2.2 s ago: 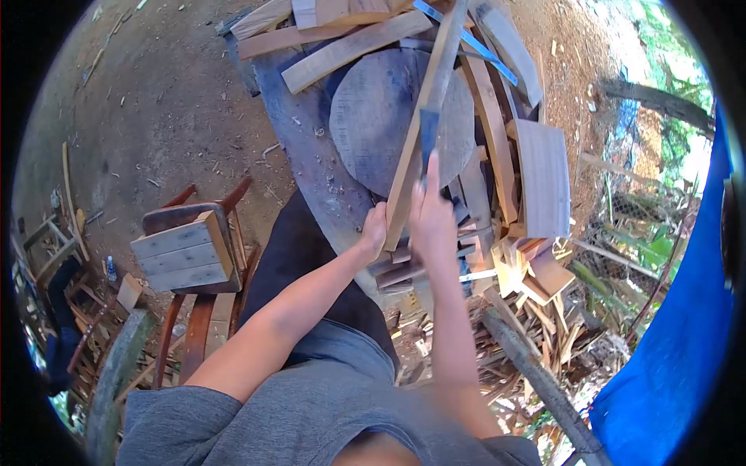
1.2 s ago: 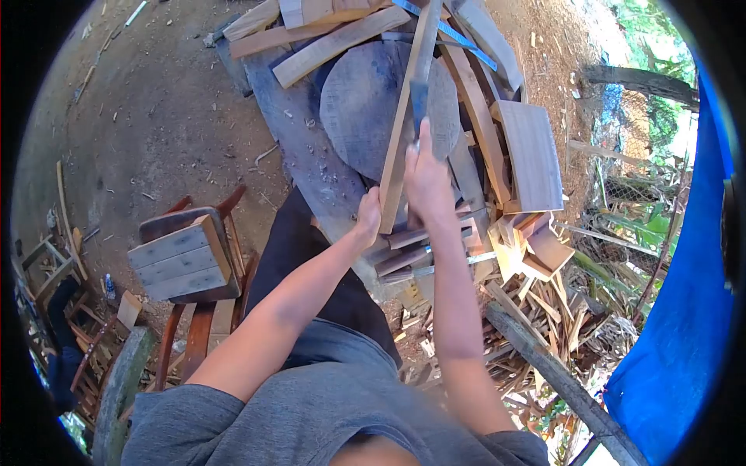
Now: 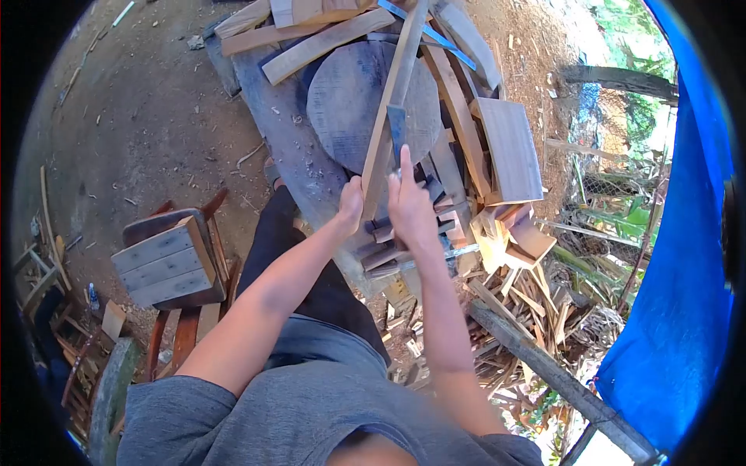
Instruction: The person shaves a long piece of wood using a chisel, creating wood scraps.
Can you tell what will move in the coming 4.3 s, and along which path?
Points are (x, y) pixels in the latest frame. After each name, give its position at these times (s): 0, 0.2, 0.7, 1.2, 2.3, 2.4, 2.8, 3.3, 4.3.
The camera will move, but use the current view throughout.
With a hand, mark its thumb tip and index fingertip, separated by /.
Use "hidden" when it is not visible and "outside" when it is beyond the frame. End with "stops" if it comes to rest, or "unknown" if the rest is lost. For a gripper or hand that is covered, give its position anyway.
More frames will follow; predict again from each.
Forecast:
wide chisel with dark wooden handle: (400, 167) (390, 189) (401, 143) (406, 125) (383, 227) (392, 191) (380, 229) (391, 174) (396, 178)
long narrow wooden slat: (389, 97) (388, 105) (388, 98) (388, 96) (387, 108) stops
right hand: (393, 178)/(412, 149) (382, 205)/(401, 175) (396, 151)/(413, 125) (400, 128)/(418, 106) (377, 235)/(393, 202) (383, 206)/(400, 173) (376, 239)/(394, 206) (382, 185)/(404, 155) (386, 184)/(402, 157)

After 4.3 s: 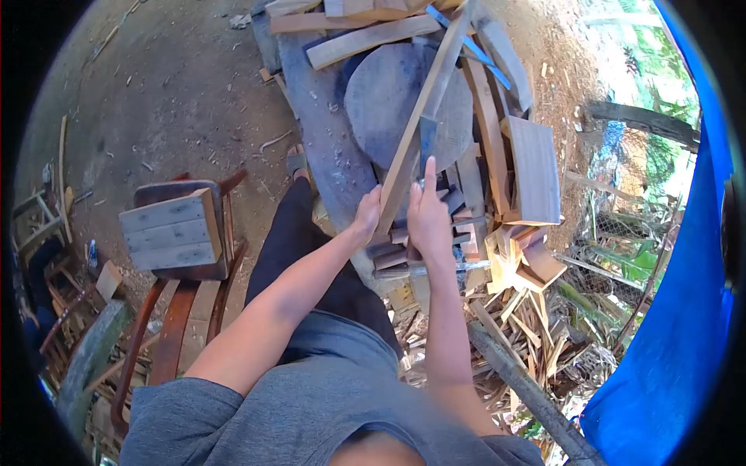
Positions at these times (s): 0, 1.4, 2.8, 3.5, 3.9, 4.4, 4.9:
wide chisel with dark wooden handle: (424, 178) (445, 129) (433, 142) (442, 119) (442, 116) (446, 105) (459, 63)
right hand: (414, 182)/(432, 159) (439, 134)/(455, 113) (426, 147)/(444, 125) (437, 122)/(455, 105) (432, 127)/(450, 108) (441, 105)/(458, 88) (451, 70)/(467, 57)

